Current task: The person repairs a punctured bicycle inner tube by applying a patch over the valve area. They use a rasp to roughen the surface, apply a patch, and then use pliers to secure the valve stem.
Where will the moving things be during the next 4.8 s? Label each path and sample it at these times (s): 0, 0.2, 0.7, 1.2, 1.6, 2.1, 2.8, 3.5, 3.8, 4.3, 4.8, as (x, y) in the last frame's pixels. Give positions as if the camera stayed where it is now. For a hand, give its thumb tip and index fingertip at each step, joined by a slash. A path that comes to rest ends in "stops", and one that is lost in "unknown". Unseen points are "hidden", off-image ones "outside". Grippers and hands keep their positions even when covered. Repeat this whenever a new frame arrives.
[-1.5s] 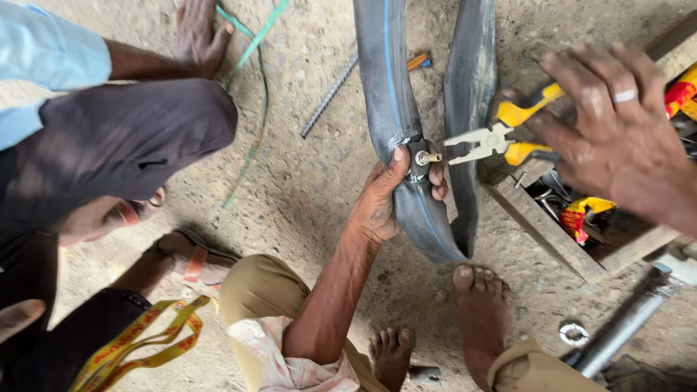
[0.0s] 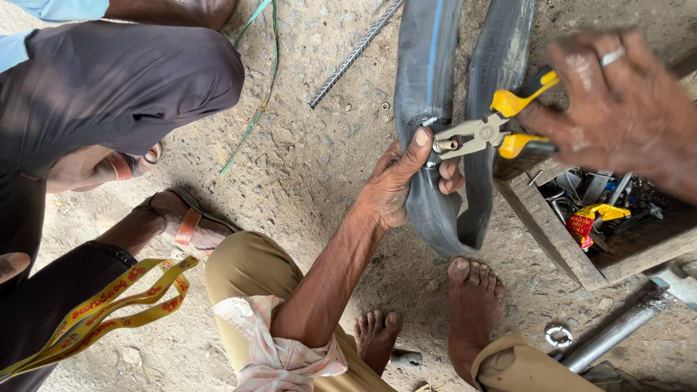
black rubber inner tube: (427, 122) (426, 112) (431, 118) (350, 114) (357, 105) (353, 106) (369, 114) (397, 117) (402, 114) stops
yellow-handled pliers: (501, 128) (501, 142) (510, 136) (435, 110) (461, 113) (449, 114) (499, 92) (492, 116) (495, 120) (497, 128) (496, 143)
left hand: (418, 135)/(448, 152) (417, 134)/(444, 145) (425, 140)/(449, 149) (335, 147)/(366, 155) (352, 129)/(390, 134) (358, 133)/(377, 130) (390, 140)/(401, 134) (407, 138)/(429, 137) (413, 139)/(428, 134) (418, 139)/(427, 138) (416, 143)/(427, 139)
right hand: (535, 137)/(534, 99) (519, 164)/(528, 133) (534, 164)/(511, 117) (479, 114)/(455, 97) (502, 113)/(481, 94) (515, 142)/(476, 110) (488, 204)/(466, 163) (574, 122)/(537, 109) (548, 136)/(535, 108) (542, 146)/(550, 107) (547, 157)/(583, 140)

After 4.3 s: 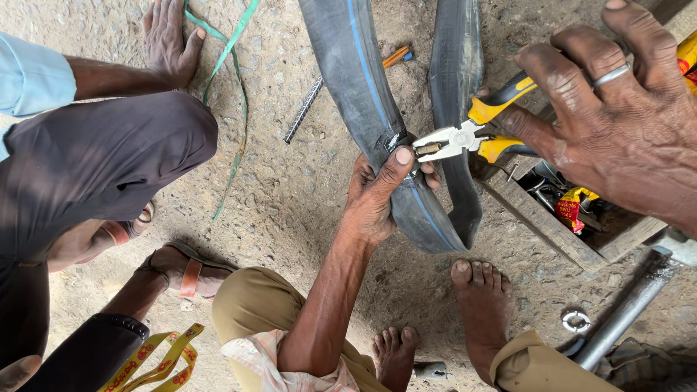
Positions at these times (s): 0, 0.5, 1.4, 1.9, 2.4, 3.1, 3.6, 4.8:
black rubber inner tube: (389, 135) (389, 135) (382, 131) (383, 135) (382, 134) (381, 133) (396, 107) (375, 110)
yellow-handled pliers: (478, 132) (479, 146) (493, 124) (467, 124) (462, 133) (479, 156) (596, 119) hidden
wooden toolbox: (594, 191) (594, 191) (594, 191) (594, 191) (594, 191) (594, 191) (594, 191) outside
left hand: (405, 156)/(415, 151) (405, 159)/(416, 152) (397, 147)/(413, 137) (395, 153)/(412, 147) (392, 154)/(403, 146) (393, 152)/(399, 139) (423, 138)/(389, 106) (388, 143)/(377, 123)
right hand: (524, 141)/(523, 103) (530, 151)/(561, 129) (540, 128)/(527, 102) (511, 120)/(494, 72) (501, 128)/(525, 96) (537, 188)/(521, 149) (587, 165)/(611, 134) (449, 92)/(447, 74)

